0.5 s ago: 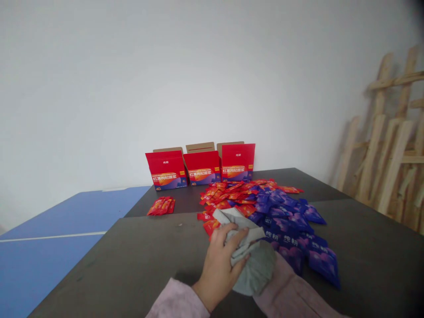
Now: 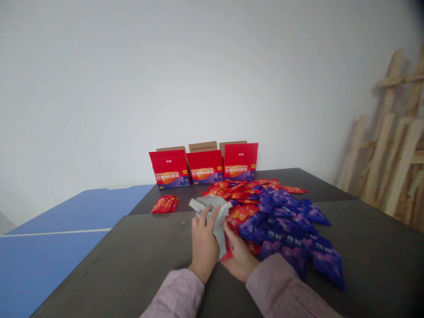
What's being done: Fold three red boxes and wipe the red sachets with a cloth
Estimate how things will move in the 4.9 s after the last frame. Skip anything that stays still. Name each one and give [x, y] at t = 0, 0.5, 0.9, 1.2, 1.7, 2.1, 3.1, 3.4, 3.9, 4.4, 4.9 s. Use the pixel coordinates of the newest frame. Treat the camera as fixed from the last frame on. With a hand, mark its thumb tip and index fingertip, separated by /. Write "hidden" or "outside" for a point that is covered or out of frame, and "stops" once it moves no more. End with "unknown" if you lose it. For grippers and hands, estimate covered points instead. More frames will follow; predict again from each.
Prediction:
grey cloth: [214, 219] [227, 226] [203, 217] [207, 236] [201, 254] stops
red sachet: [226, 247] [223, 243] [221, 240] [233, 226] [230, 223] [225, 217] [186, 198] [179, 200] [176, 202] [176, 201] [180, 203]
left hand: [216, 225]/[220, 208] [223, 234]/[231, 216] [201, 219]/[205, 208] [220, 237]/[221, 233] [226, 230]/[223, 237] [218, 222]/[218, 230] [182, 205]/[182, 200] [177, 209]/[177, 202] [176, 211]/[178, 204] [176, 211]/[179, 205] [176, 209]/[181, 201]

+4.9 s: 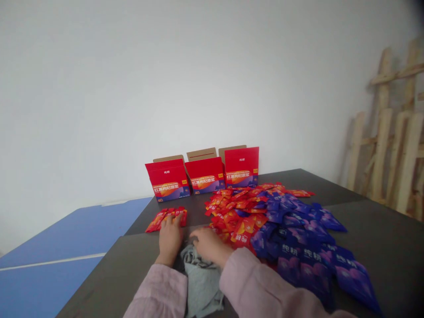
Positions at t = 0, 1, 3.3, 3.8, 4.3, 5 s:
grey cloth: [201, 279] [202, 266] [239, 239] [250, 245] [230, 234] [213, 252]
red sachet: hidden [243, 245] hidden hidden [245, 266] [252, 235]
left hand: [178, 225]/[182, 215] [195, 275]/[211, 262] [242, 264]/[248, 243] [252, 274]/[262, 256] [231, 254]/[236, 236] [239, 258]/[241, 252]
right hand: [195, 241]/[189, 238] [249, 243]/[236, 240] unknown

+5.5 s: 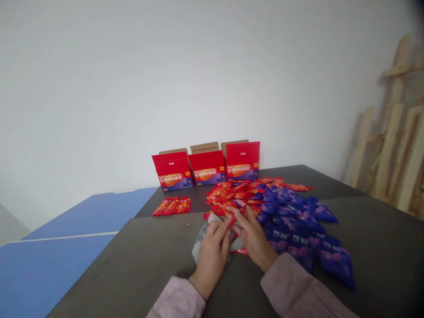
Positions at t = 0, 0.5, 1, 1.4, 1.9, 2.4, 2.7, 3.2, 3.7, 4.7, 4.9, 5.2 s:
grey cloth: [207, 240] [207, 240] [207, 240] [207, 240] [207, 240] [207, 240] [207, 240] [207, 240] [207, 240] [207, 240] [197, 248] [193, 251]
red sachet: [233, 219] [229, 223] [193, 204] [182, 202] [183, 203] stops
left hand: [228, 234]/[234, 220] [225, 230]/[225, 221] [191, 206]/[189, 203] [177, 208]/[179, 203] [180, 211]/[181, 205] [178, 209]/[178, 203] [160, 213]/[156, 210] [166, 215]/[164, 210] [168, 213]/[169, 208] [222, 239]/[222, 218] [222, 267]/[230, 228] [209, 249]/[230, 235]
right hand: [236, 212]/[237, 202] [233, 215]/[231, 214] [195, 216]/[197, 200] [178, 218]/[177, 208] [179, 221]/[176, 211] [178, 221]/[177, 209] [180, 219]/[183, 207] [180, 220]/[183, 206] [181, 221]/[181, 207] [250, 208]/[243, 210] [252, 224]/[241, 214] [251, 219]/[242, 213]

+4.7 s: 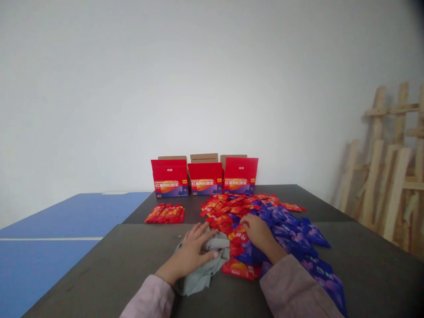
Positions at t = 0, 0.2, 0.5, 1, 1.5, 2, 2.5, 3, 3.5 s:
grey cloth: [201, 262] [200, 259] [200, 259] [211, 249] [197, 251] [193, 250] [210, 262] [207, 262] [189, 259]
red sachet: [238, 241] [238, 241] [237, 242] [228, 252] [219, 260] [214, 253] [220, 260] [226, 268] [212, 273]
left hand: [216, 256]/[218, 232] [213, 289]/[225, 244] [201, 267]/[224, 252] [214, 252]/[224, 228] [212, 244]/[218, 223] [198, 236]/[204, 218] [227, 252]/[229, 230] [223, 250]/[222, 227] [198, 234]/[201, 224]
right hand: [246, 225]/[239, 225] [247, 241]/[236, 230] [246, 236]/[238, 229] [224, 233]/[218, 228] [219, 240]/[209, 236] [216, 240]/[211, 237] unknown

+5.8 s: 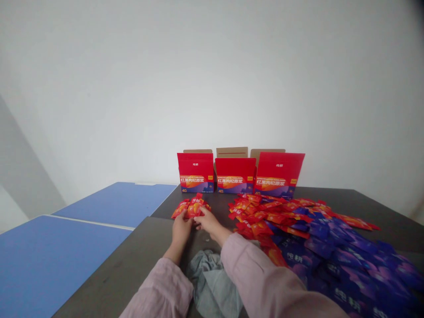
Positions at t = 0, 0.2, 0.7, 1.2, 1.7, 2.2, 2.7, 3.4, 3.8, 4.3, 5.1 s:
grey cloth: [215, 283] [215, 283] [215, 283] [215, 283] [231, 275] [228, 254] [257, 263] [248, 253] [238, 264] [260, 275] [242, 286]
red sachet: hidden hidden hidden hidden [266, 273] [260, 265] [282, 296] [272, 285] [257, 258] [260, 274] [266, 303]
left hand: [191, 218]/[188, 209] [191, 219]/[188, 210] [190, 221]/[192, 212] [213, 224]/[220, 219] [239, 314]/[251, 259] [227, 254]/[232, 234] [259, 270]/[266, 243] [254, 260]/[264, 241] [232, 242]/[231, 229] [276, 280]/[272, 247] [248, 252]/[250, 237]
right hand: [192, 220]/[194, 206] [192, 220]/[193, 209] [190, 220]/[192, 209] [214, 238]/[214, 236] [267, 263]/[262, 248] [272, 257]/[263, 247] [271, 256]/[270, 257] [260, 277]/[250, 249] [267, 261]/[259, 240] [280, 255]/[254, 244] [261, 268]/[242, 252]

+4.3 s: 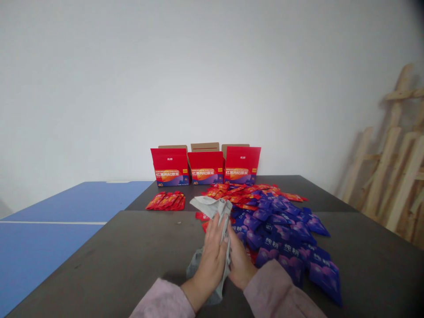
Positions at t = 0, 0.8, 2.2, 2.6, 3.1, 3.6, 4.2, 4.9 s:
grey cloth: [213, 237] [202, 248] [203, 243] [196, 245] [210, 278] [210, 269] stops
red sachet: [216, 238] [218, 255] [216, 255] [216, 241] [225, 223] [225, 223] [190, 199] [164, 199]
left hand: [226, 239]/[226, 218] [209, 225]/[212, 215] [209, 222]/[207, 218] [201, 218]/[199, 218] [224, 254]/[231, 231] [219, 228]/[220, 234] [185, 204]/[184, 213] [158, 199]/[158, 201]
right hand: [229, 221]/[215, 218] [215, 232]/[205, 225] [206, 239]/[204, 238] [211, 232]/[212, 234] [227, 221]/[225, 216] [227, 220]/[222, 214] [199, 223]/[195, 219] [194, 235]/[190, 230]

